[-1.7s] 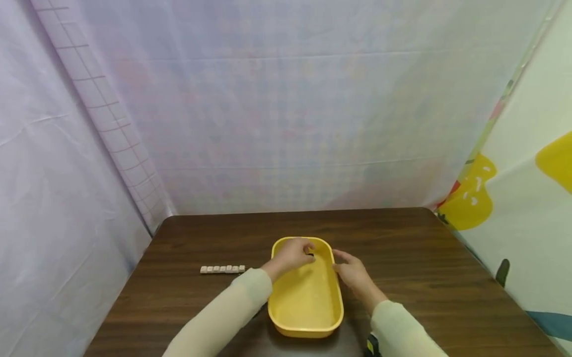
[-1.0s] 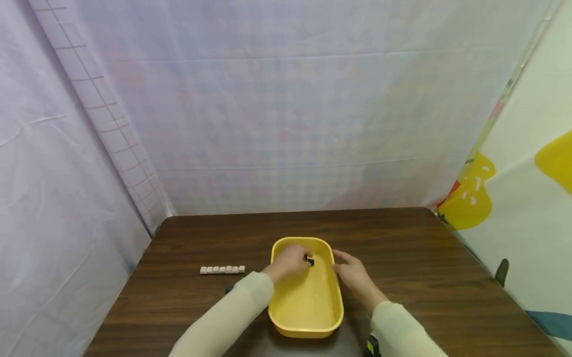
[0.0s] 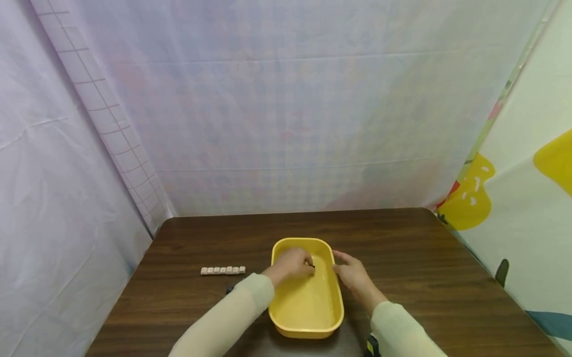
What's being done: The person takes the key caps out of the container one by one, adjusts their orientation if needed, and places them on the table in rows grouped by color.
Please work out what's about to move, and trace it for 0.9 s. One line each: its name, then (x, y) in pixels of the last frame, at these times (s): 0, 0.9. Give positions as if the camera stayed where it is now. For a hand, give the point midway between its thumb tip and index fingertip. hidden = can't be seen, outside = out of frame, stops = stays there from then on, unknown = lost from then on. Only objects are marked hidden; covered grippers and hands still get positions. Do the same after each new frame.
black key cap: (312, 267) (302, 255)
left hand: (321, 267) (315, 257)

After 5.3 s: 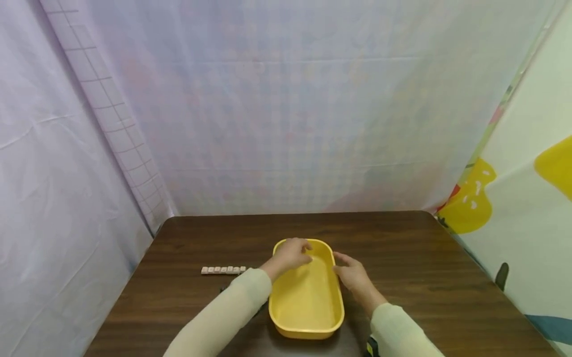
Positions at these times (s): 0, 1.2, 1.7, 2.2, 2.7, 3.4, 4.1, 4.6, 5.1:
black key cap: hidden (306, 264) (307, 259) (306, 260) (299, 254) (246, 254) (214, 285) (217, 290) (216, 291)
left hand: (319, 252) (314, 265) (317, 259) (318, 255) (309, 253) (258, 253) (226, 283) (226, 289) (226, 278)

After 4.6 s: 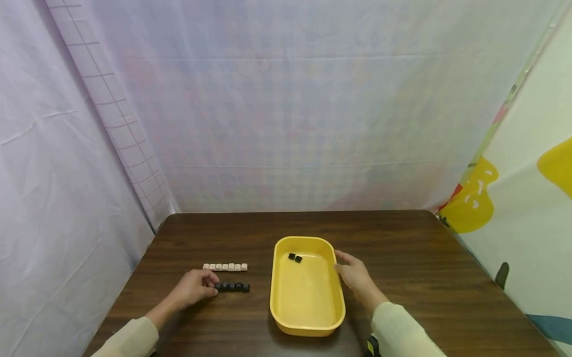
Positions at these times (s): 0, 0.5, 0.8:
left hand: (228, 286) (227, 275) (246, 259)

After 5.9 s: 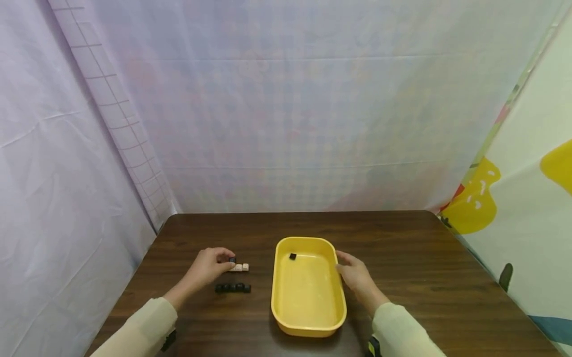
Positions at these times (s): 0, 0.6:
black key cap: (232, 260) (210, 283)
left hand: (245, 258) (223, 282)

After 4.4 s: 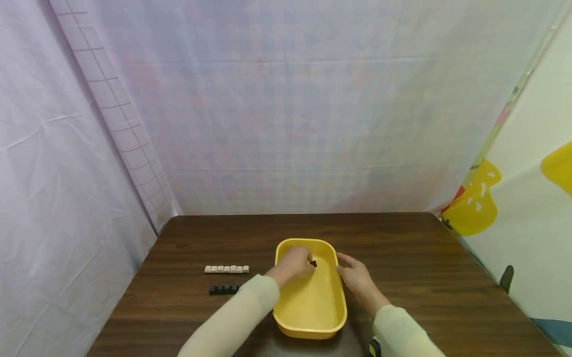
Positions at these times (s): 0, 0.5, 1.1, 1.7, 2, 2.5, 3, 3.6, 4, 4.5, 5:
black key cap: (314, 263) (311, 264) (310, 275) (310, 272) (305, 259) (289, 260) (301, 271) (314, 284) (314, 282) (307, 263) (270, 253)
left hand: (319, 264) (318, 263) (317, 271) (317, 269) (314, 258) (302, 253) (301, 262) (319, 270) (322, 282) (316, 264) (281, 252)

